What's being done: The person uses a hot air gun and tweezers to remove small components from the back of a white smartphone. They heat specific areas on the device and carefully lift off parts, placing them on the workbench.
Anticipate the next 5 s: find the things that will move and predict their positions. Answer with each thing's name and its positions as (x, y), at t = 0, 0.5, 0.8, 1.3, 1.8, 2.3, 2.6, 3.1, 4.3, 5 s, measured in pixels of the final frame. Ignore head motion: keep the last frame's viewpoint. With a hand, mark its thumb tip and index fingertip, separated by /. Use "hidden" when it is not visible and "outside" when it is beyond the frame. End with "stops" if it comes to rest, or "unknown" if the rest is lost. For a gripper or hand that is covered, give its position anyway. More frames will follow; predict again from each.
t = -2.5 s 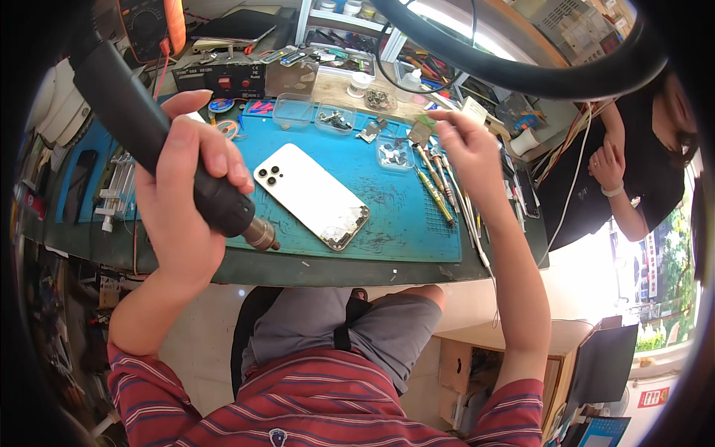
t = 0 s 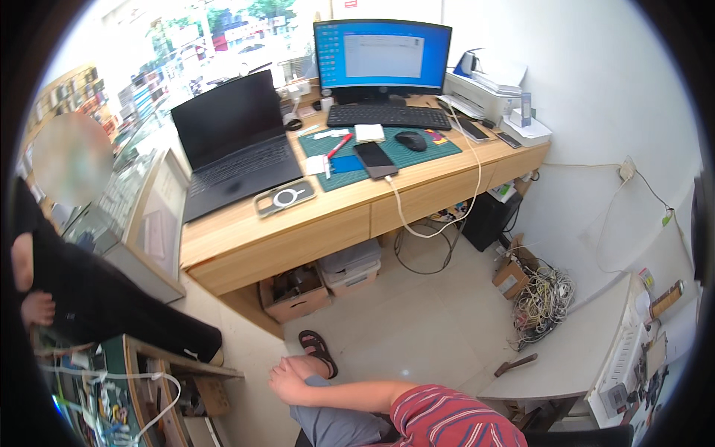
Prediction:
orange-handled scraper knife: hidden hidden hidden (216, 416) outside outside outside outside outside hidden
right hand: (278, 393)/(277, 387) (301, 383)/(304, 379) (307, 378)/(307, 375) (223, 418)/(206, 416) outside unknown

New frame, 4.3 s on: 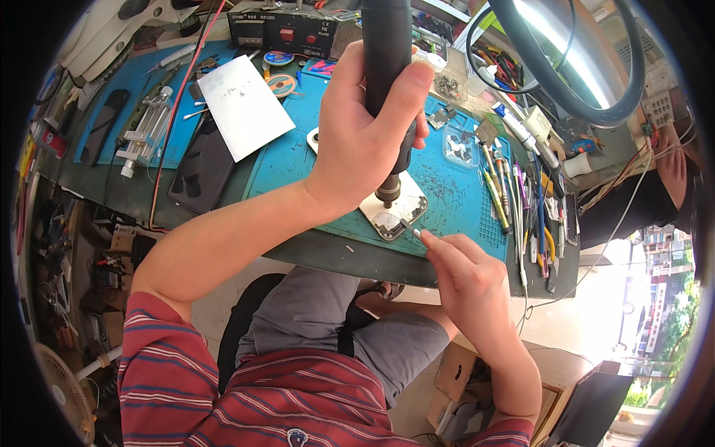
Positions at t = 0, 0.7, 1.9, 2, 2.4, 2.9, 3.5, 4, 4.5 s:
black hot air gun: (387, 80) (382, 81) (350, 46) (350, 46) (377, 21) (382, 56) (382, 78) stops
left hand: (421, 72)/(416, 54) (420, 73)/(411, 55) (377, 36)/(381, 24) (376, 36)/(381, 25) (415, 22)/(402, 7) (430, 45)/(416, 34) (415, 67)/(414, 55) stops
right hand: (439, 258)/(429, 238) (430, 272)/(422, 244) (430, 269)/(423, 240) (429, 270)/(421, 240) (430, 269)/(424, 238) (429, 266)/(425, 238) (435, 267)/(425, 237) (431, 271)/(423, 234) (425, 270)/(422, 234)

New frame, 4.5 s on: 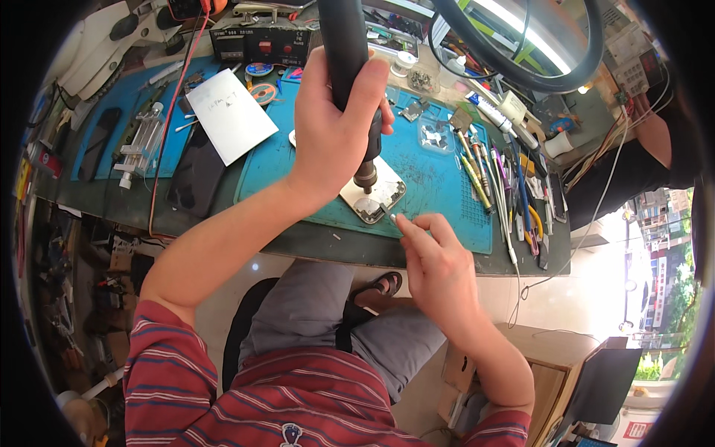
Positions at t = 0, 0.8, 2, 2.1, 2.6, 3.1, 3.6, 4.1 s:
black hot air gun: (347, 73) (322, 52) (264, 42) (258, 39) (196, 24) (207, 44) (210, 40) (237, 51)
orange-handled scraper knife: (397, 220) hidden (447, 124) (443, 131) (444, 133) hidden hidden hidden
left hand: (378, 65)/(375, 56) (351, 39)/(350, 30) outside outside (206, 6)/outside (197, 1)/outside outside outside
right hand: (413, 254)/(406, 218) (410, 238)/(388, 196) (445, 132)/(459, 141) (448, 132)/(462, 143) (457, 138)/(460, 142) (454, 133)/(461, 140) (499, 142)/(490, 129) (513, 251)/(521, 225)

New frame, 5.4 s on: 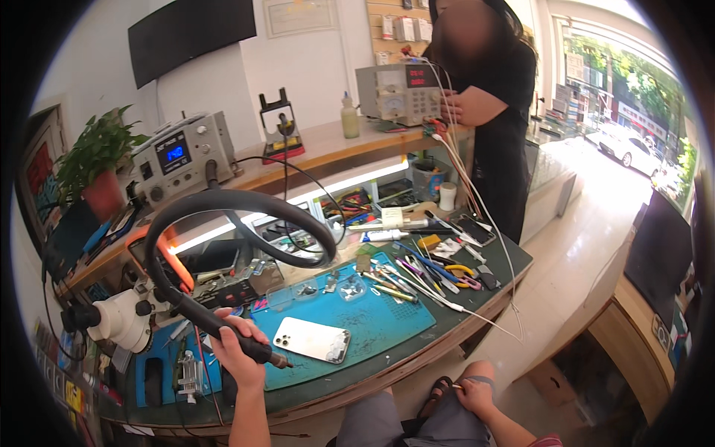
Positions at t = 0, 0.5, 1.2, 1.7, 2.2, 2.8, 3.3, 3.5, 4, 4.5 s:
black hot air gun: (223, 333) (224, 331) (226, 332) (231, 329) (226, 326) (242, 305) (259, 296) (259, 297) (268, 295) (276, 295)
orange-handled scraper knife: (460, 388) (459, 388) (425, 385) (384, 378) (343, 347) (383, 323) (362, 344) stops
left hand: (222, 326)/(228, 308) (221, 327)/(227, 307) (219, 328)/(225, 309) (226, 325)/(233, 306) (223, 323)/(229, 306) (227, 286)/(238, 275) (262, 286)/(263, 275) (264, 286)/(266, 277) (273, 285)/(276, 278) (278, 285)/(283, 276)
right hand: (457, 389)/(463, 389) (459, 389)/(463, 388) (478, 378)/(463, 396) (364, 389)/(368, 363) (333, 366)/(342, 324) (396, 331)/(382, 317) (385, 346)/(369, 341) (384, 347)/(368, 342) (381, 339)/(368, 338) (379, 338)/(369, 336)

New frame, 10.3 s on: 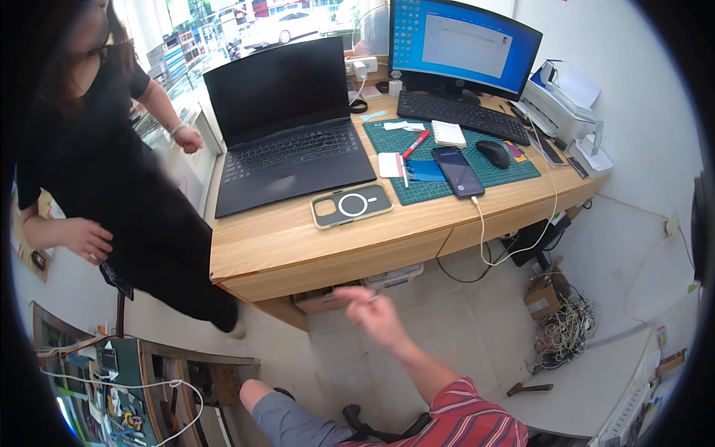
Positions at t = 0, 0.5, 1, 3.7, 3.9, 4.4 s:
orange-handled scraper knife: (369, 299) (297, 390) outside outside stops
right hand: (354, 307)/(338, 293) (291, 396)/(273, 393) outside outside stops

